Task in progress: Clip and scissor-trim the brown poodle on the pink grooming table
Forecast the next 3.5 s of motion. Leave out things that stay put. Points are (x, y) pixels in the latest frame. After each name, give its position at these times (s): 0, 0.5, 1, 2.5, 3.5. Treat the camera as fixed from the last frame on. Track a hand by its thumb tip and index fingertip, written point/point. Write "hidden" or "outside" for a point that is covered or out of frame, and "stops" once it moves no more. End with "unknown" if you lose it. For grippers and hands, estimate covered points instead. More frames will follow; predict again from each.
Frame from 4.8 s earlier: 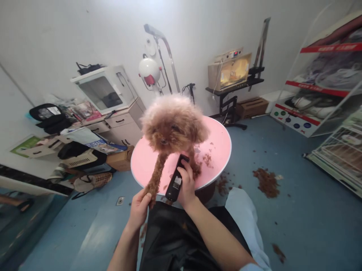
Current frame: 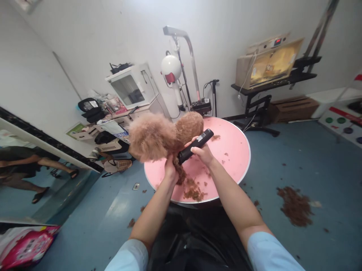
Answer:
black and white electric clipper: (196, 146) (190, 152) (200, 160) (226, 166) (206, 145)
right hand: (191, 149)/(193, 140) (187, 158)/(186, 151) (196, 160)/(199, 158) (222, 159)/(219, 163) (197, 148)/(200, 142)

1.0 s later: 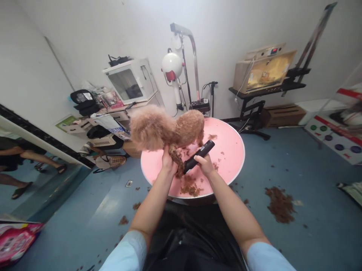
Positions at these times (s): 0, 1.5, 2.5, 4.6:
black and white electric clipper: (199, 157) (223, 163) (205, 142) (210, 157)
left hand: (166, 142)/(175, 147) (175, 143)/(177, 148) (174, 151)/(176, 159) (166, 143)/(164, 134)
right hand: (195, 157)/(197, 155) (220, 157)/(216, 161) (196, 145)/(200, 139) (192, 155)/(200, 148)

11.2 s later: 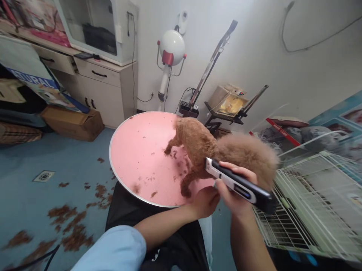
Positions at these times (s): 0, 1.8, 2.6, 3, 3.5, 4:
black and white electric clipper: (239, 184) hidden (212, 175) (235, 177) (226, 177) (202, 185)
brown poodle: (218, 154) (213, 148) (213, 145) (214, 145) (209, 142) (212, 144)
left hand: (204, 186)/(211, 191) (190, 202)/(184, 208) (186, 200)/(179, 207) (186, 199)/(181, 202) (179, 196)/(180, 197) (180, 200)/(181, 199)

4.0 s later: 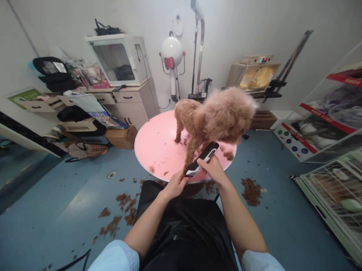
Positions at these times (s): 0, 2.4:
left hand: (187, 177)/(190, 177) (248, 187)/(236, 190)

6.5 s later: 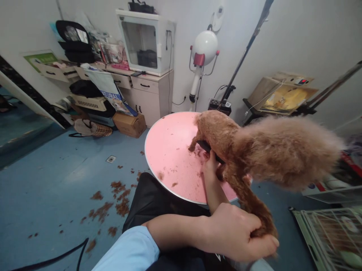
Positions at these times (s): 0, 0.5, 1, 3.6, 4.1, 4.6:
black and white electric clipper: hidden hidden (205, 153) (268, 193) (262, 207) (241, 185)
brown poodle: (257, 151) (256, 148) (251, 147) (233, 140) (221, 142) (207, 143)
left hand: (280, 248)/(248, 239) (281, 240)/(254, 235) (304, 241)/(278, 239) (214, 175)/(216, 170) unknown

